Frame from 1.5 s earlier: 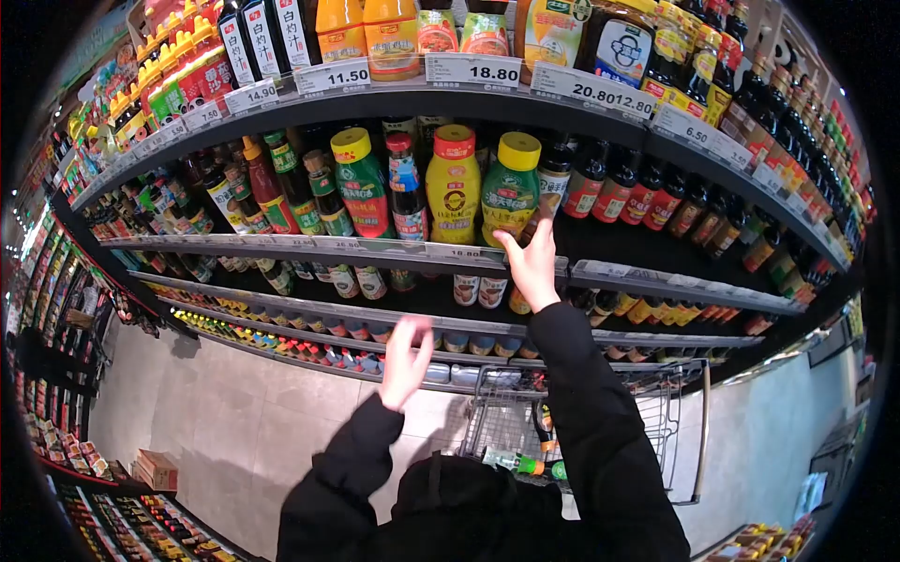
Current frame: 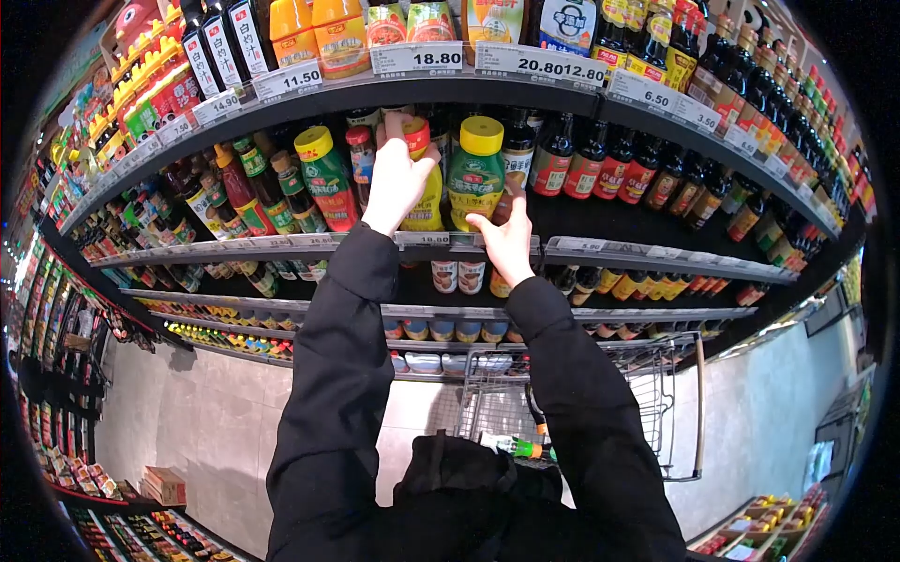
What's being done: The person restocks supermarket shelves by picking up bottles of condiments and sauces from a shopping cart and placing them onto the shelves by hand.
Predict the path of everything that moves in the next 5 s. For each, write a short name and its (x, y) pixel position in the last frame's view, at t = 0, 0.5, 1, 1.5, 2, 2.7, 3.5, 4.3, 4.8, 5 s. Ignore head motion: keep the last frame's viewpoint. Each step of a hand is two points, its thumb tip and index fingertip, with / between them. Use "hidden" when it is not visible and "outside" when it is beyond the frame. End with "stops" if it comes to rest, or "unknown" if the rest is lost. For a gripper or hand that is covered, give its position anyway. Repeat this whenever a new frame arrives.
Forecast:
dark sauce bottle with orange cap: hidden hidden hidden hidden hidden (558, 397) (558, 402) (516, 425) (462, 423) (485, 383)
left hand: (432, 149)/(411, 123) (433, 144)/(409, 121) (433, 148)/(411, 139) (449, 251)/(436, 232) (470, 384)/(464, 369) (482, 418)/(465, 390) (482, 417)/(465, 389) (483, 405)/(509, 428) (414, 415)/(474, 423) (428, 405)/(463, 410)
right hand: (471, 216)/(501, 180) (470, 216)/(498, 179) (470, 217)/(498, 178) (477, 226)/(504, 198) (530, 325)/(532, 311) (550, 422)/(566, 421) (545, 423)/(554, 429) (553, 450)/(552, 426) (477, 420)/(483, 391) (473, 394)/(490, 353)

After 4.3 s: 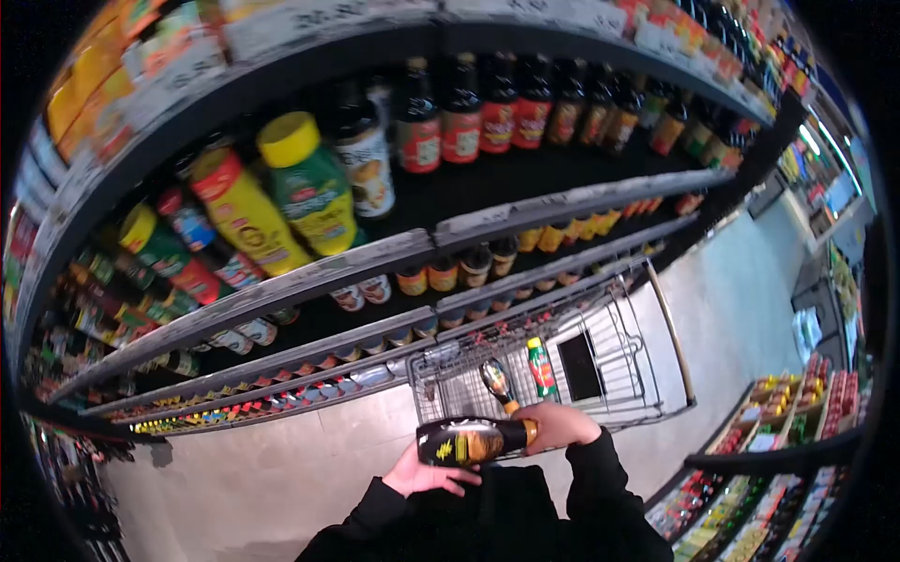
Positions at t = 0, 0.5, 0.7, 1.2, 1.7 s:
dark sauce bottle with orange cap: (475, 441) (408, 473) (415, 427) (440, 162) (411, 164)
left hand: (432, 429)/(471, 443) (355, 482)/(423, 468) (368, 461)/(408, 453) (388, 476)/(400, 467) (397, 473)/(409, 463)
right hand: (526, 454)/(515, 428) (423, 467)/(419, 429) (400, 457)/(403, 399) (412, 194)/(432, 130) (390, 183)/(414, 124)

